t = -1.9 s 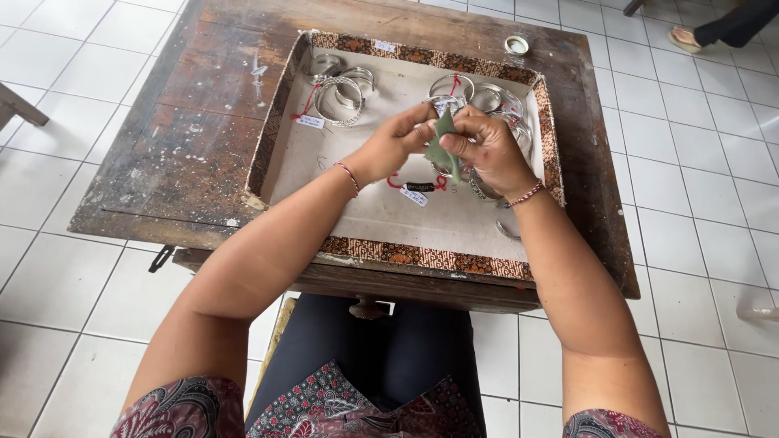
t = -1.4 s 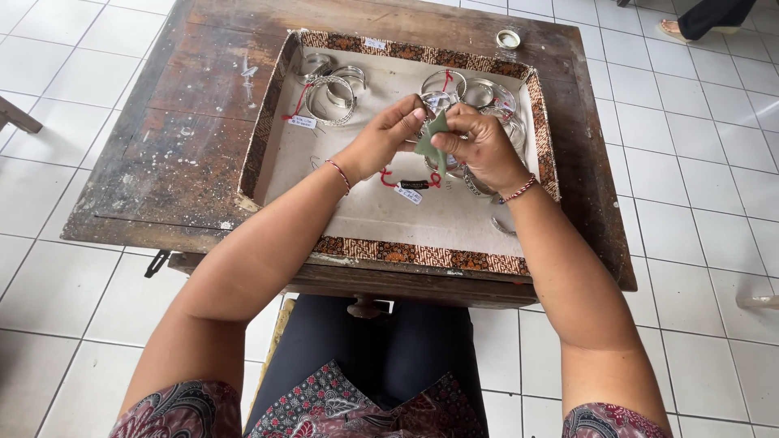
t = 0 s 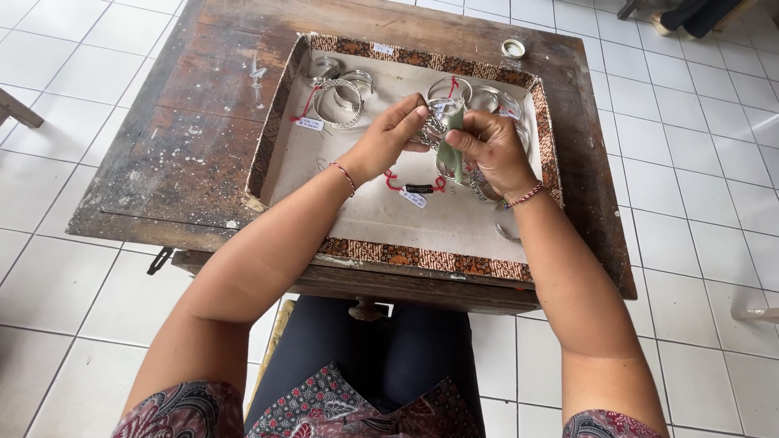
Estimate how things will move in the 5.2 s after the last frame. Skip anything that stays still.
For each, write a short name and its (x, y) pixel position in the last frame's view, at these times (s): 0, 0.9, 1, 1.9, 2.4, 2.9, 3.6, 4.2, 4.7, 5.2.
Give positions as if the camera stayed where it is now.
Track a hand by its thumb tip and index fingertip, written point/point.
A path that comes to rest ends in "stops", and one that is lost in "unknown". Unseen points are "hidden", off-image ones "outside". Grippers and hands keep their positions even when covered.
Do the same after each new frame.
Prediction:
green polishing cloth: (449, 146) (445, 149) (441, 149) (445, 146) (443, 147) (449, 146) (467, 111) (433, 137) (441, 142) (437, 155)
left hand: (425, 108)/(427, 122) (426, 113)/(431, 125) (435, 125)/(433, 133) (438, 128)/(440, 131) (435, 119)/(442, 115) (426, 108)/(435, 120) (427, 104)/(430, 121) (416, 98)/(424, 112) (430, 112)/(440, 121) (437, 124)/(439, 130)
right hand: (444, 132)/(446, 130) (438, 140)/(438, 143) (435, 141)/(439, 146) (440, 137)/(449, 148) (436, 142)/(442, 148) (443, 136)/(450, 129) (477, 104)/(466, 99) (448, 125)/(449, 120) (447, 125)/(449, 143) (439, 137)/(446, 154)

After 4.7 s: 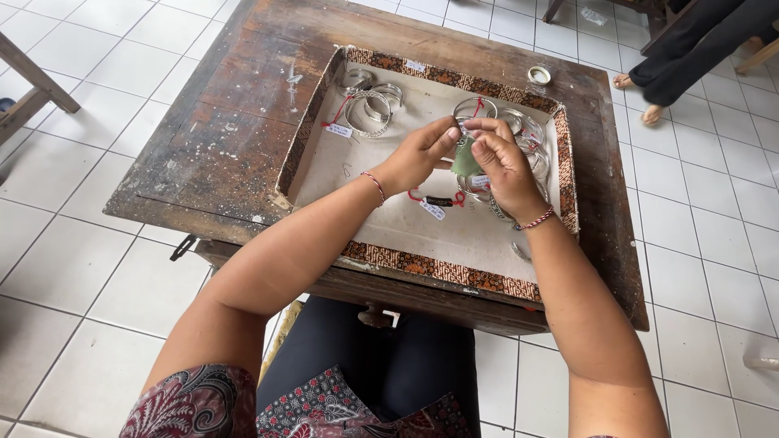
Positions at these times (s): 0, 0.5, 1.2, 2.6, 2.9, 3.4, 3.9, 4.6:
green polishing cloth: (466, 159) (462, 171) (470, 157) (468, 162) (459, 175) (461, 170) (462, 174) (474, 160)
left hand: (457, 130)/(466, 139) (462, 142)/(464, 147) (453, 116)/(454, 132) (457, 118)/(456, 133) (464, 146)/(461, 154) (461, 136)/(459, 146) (460, 141)/(460, 154) (445, 110)/(456, 126)
right hand: (474, 144)/(473, 160) (465, 154)/(470, 171) (477, 143)/(475, 163) (474, 147)/(476, 162) (461, 158)/(457, 164) (464, 156)/(469, 170) (465, 156)/(468, 172) (480, 145)/(479, 158)

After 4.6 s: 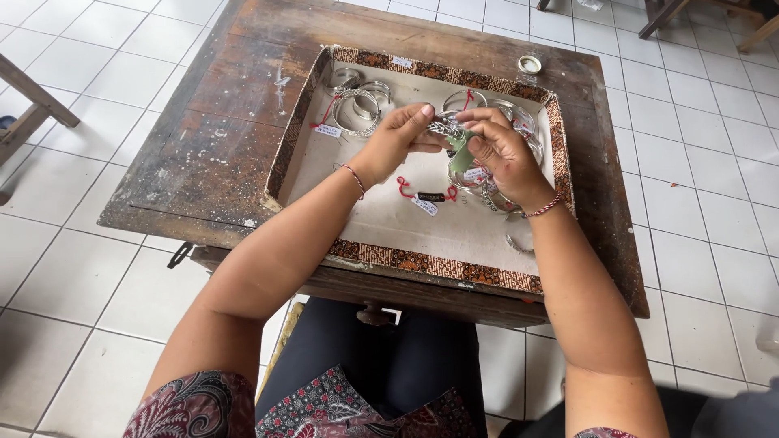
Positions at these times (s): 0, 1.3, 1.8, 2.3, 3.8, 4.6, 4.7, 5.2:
left hand: (431, 107)/(443, 123) (441, 118)/(448, 130) (450, 126)/(448, 120) (448, 130)/(451, 131) (445, 130)/(456, 131) (446, 128)/(455, 130) (444, 126)/(454, 128) (440, 120)/(453, 119)
right hand: (466, 141)/(467, 154) (460, 144)/(462, 161) (463, 143)/(460, 151) (460, 141)/(464, 158) (458, 150)/(461, 165) (451, 158)/(457, 161) (455, 153)/(461, 164) (449, 158)/(457, 165)

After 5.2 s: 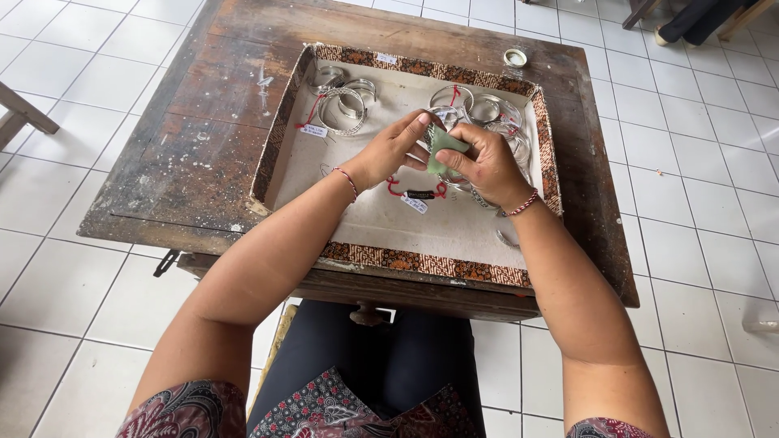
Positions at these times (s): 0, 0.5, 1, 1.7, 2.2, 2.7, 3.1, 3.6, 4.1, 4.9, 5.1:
left hand: (427, 115)/(440, 114) (432, 122)/(439, 117) (435, 128)/(443, 121) (434, 124)/(444, 128) (434, 124)/(443, 122) (439, 120)/(441, 115) (439, 138)/(439, 135) (419, 104)/(436, 115) (421, 106)/(435, 116) (436, 128)/(430, 128) (428, 115)/(430, 127)
right hand: (436, 154)/(444, 160) (436, 152)/(448, 161) (439, 148)/(452, 160) (445, 145)/(455, 156) (449, 138)/(457, 156) (445, 147)/(452, 156) (435, 149)/(446, 165) (445, 149)/(445, 155) (446, 145)/(452, 151) (442, 141)/(440, 144) (444, 138)/(446, 152)

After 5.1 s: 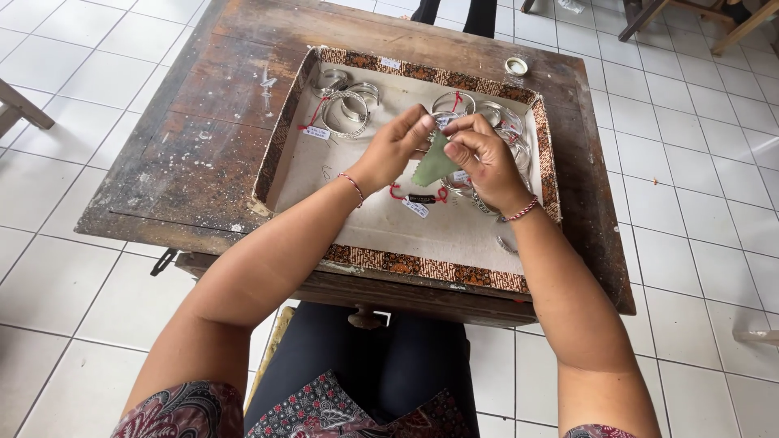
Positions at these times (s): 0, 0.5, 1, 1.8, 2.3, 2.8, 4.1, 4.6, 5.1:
left hand: (430, 121)/(431, 133) (434, 125)/(436, 138) (429, 122)/(436, 135) (426, 116)/(441, 121) (432, 124)/(436, 149) (439, 127)/(428, 158) (437, 123)/(449, 120) (435, 127)/(429, 135) (437, 129)/(427, 133)
right hand: (446, 144)/(447, 158) (446, 145)/(450, 161) (446, 146)/(451, 161) (454, 143)/(456, 156) (448, 148)/(455, 159) (450, 136)/(469, 127) (443, 148)/(449, 154) (445, 144)/(442, 152) (449, 139)/(445, 146)

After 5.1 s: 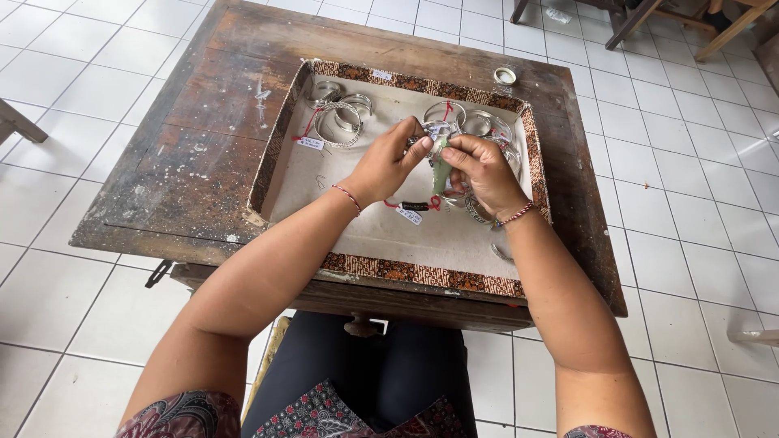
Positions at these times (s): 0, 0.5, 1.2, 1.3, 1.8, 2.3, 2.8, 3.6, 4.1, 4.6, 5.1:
green polishing cloth: (441, 169) (440, 170) (447, 173) (445, 172) (447, 171) (447, 170) (440, 153) (463, 169) (459, 167) (443, 155) (454, 155)
left hand: (430, 138)/(420, 143) (429, 143)/(421, 146) (435, 146)/(432, 148) (433, 143)/(428, 142) (428, 138)/(430, 147) (422, 130)/(425, 147) (431, 137)/(428, 155) (425, 130)/(428, 148) (420, 125)/(430, 143) (424, 133)/(426, 146) (426, 131)/(422, 145)

